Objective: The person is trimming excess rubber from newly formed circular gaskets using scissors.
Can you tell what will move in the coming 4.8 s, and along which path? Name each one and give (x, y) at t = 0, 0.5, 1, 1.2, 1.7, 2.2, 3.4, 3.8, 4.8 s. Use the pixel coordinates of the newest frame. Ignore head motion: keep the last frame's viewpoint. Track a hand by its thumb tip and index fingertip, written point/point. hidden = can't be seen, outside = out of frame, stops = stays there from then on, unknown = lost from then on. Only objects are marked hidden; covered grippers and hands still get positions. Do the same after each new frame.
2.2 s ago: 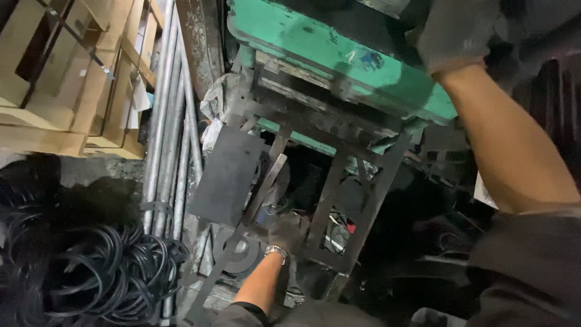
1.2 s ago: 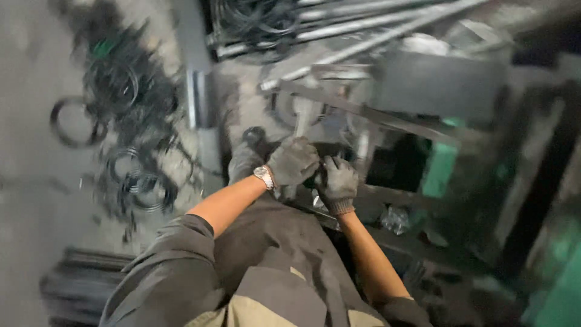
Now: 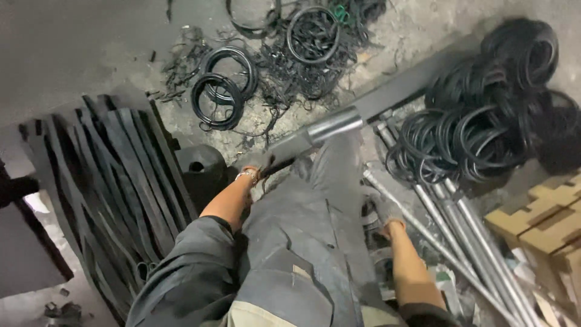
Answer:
black rubber ring gasket: (254, 13) (254, 13) (254, 13) (254, 13) (254, 13) outside outside outside (528, 98)
left hand: (272, 154)/(264, 160) (245, 158)/(244, 162) (315, 37)/(317, 34) (330, 3)/(329, 14) (288, 27)/(283, 34) (270, 15)/(262, 14) outside outside unknown
right hand: (375, 198)/(379, 200) (382, 119)/(383, 124) (412, 31)/(416, 39) (391, 3)/(395, 15) (333, 21)/(329, 11) (335, 26)/(336, 19) outside outside (513, 115)/(506, 107)

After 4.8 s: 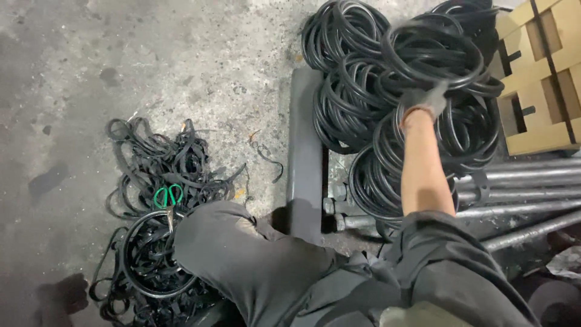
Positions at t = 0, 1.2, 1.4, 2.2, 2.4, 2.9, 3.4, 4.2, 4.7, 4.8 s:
black rubber ring gasket: (161, 254) (161, 254) (161, 254) (171, 250) (121, 290) (59, 280) (45, 288) (4, 281) outside outside
green-handled scissors: (169, 205) (169, 205) (168, 203) (213, 235) (192, 245) (54, 317) (102, 309) (145, 301) stops
right hand: (442, 80)/(423, 82) (170, 216)/(170, 213) (176, 221)/(177, 215) (205, 273)/(204, 265) (134, 307)/(135, 291) outside/(10, 287) (82, 217)/(114, 233) (35, 241)/(50, 228) outside outside

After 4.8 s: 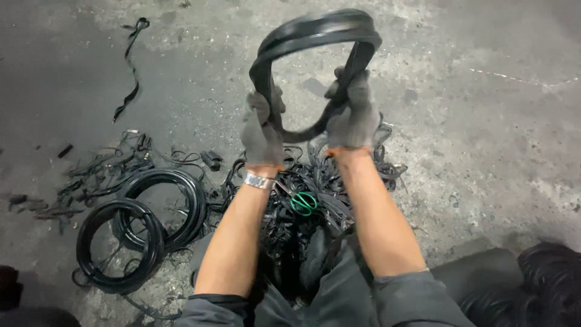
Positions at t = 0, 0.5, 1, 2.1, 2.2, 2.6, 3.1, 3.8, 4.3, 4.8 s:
black rubber ring gasket: (312, 75) (292, 145) (297, 130) (196, 154) (193, 155) (197, 160) (186, 156) (179, 162) (177, 163) (168, 164)
green-handled scissors: (299, 199) (299, 199) (299, 199) (299, 194) (302, 179) (275, 172) (247, 197) (241, 200) (241, 201) (227, 196)
left hand: (250, 98)/(264, 89) (207, 122)/(207, 130) (214, 102)/(233, 127) (206, 138)/(235, 138) (207, 134)/(239, 134) (222, 141)/(239, 133) (193, 143)/(229, 138) (176, 147)/(214, 140) (180, 150)/(211, 142) (192, 154)/(227, 148)
right hand: (365, 78)/(353, 68) (418, 112)/(402, 141) (415, 96)/(384, 117) (309, 195)/(323, 190) (316, 181)/(328, 183) (314, 181)/(318, 165) (296, 223)/(302, 198) (289, 225)/(294, 200) (286, 227)/(295, 202) (281, 221)/(291, 197)

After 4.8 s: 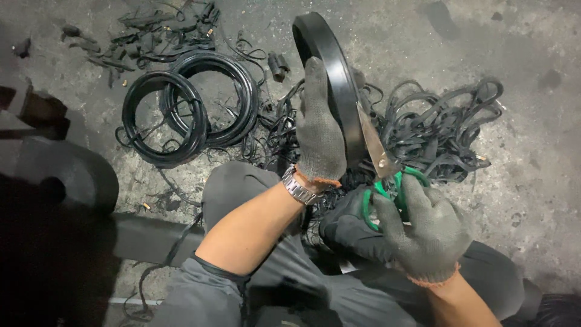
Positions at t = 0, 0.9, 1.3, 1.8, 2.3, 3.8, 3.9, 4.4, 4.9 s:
black rubber ring gasket: (330, 91) (314, 85) (311, 80) (316, 83) (329, 92) (397, 137) (405, 141) (366, 138) (326, 79)
green-handled scissors: (387, 173) (376, 178) (372, 179) (374, 179) (379, 180) (457, 162) (431, 165) (382, 181) (376, 181)
left hand: (310, 67)/(353, 75) (289, 42)/(325, 41) (276, 41)/(325, 46) (287, 45)/(331, 48) (303, 56)/(342, 55) (398, 130)/(408, 139) (399, 130)/(413, 140) (352, 69)/(391, 89) (292, 42)/(349, 51)
right hand: (377, 196)/(403, 172) (369, 203)/(394, 180) (365, 201)/(389, 179) (366, 200)/(390, 179) (369, 201)/(397, 180) (450, 176)/(458, 159) (428, 180)/(436, 159) (387, 200)/(393, 173) (374, 203)/(394, 183)

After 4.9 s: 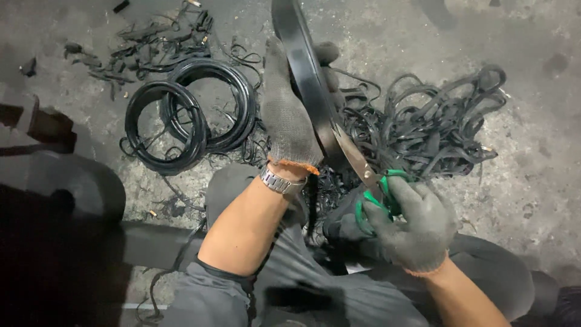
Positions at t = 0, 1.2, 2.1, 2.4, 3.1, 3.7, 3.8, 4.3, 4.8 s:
black rubber ring gasket: (309, 82) (308, 85) (326, 88) (333, 91) (365, 105) (360, 117) (349, 128) (322, 88) (301, 87)
green-handled scissors: (370, 180) (368, 181) (381, 174) (384, 170) (434, 152) (408, 144) (384, 163) (384, 171) (367, 181)
left hand: (271, 47)/(330, 52) (277, 61)/(323, 59) (313, 83)/(352, 91) (339, 100)/(343, 86) (374, 121)/(384, 140) (362, 96)/(385, 108) (335, 71)/(376, 82) (289, 51)/(339, 69) (266, 50)/(316, 56)
right hand: (368, 203)/(387, 181) (360, 204)/(381, 183) (371, 201)/(397, 177) (375, 200)/(400, 173) (435, 163)/(443, 145) (388, 179)/(390, 150) (378, 186)/(378, 156) (381, 199)/(399, 172) (361, 200)/(382, 181)

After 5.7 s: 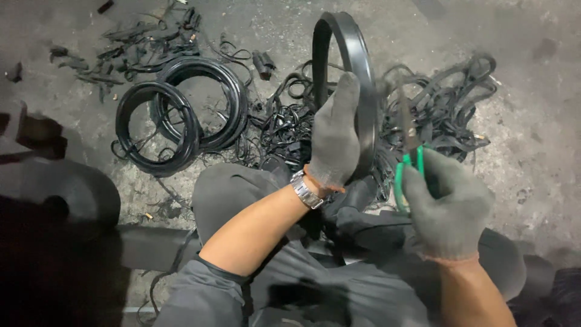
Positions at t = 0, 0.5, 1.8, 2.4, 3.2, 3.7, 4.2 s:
black rubber ring gasket: (345, 95) (328, 92) (314, 83) (321, 85) (326, 86) (324, 86) (310, 83)
green-handled scissors: (410, 150) (379, 168) (368, 167) (374, 162) (376, 165) (371, 165) (364, 172)
left hand: (345, 80)/(374, 96) (302, 46)/(350, 56) (299, 60)/(337, 67) (321, 84)/(337, 77) (321, 79)/(348, 78) (302, 58)/(349, 64) (276, 41)/(326, 42)
right hand: (407, 169)/(420, 153) (377, 188)/(389, 166) (360, 191)/(383, 170) (358, 185)/(382, 171) (363, 188)/(383, 175) (361, 189)/(381, 174) (354, 192)/(377, 173)

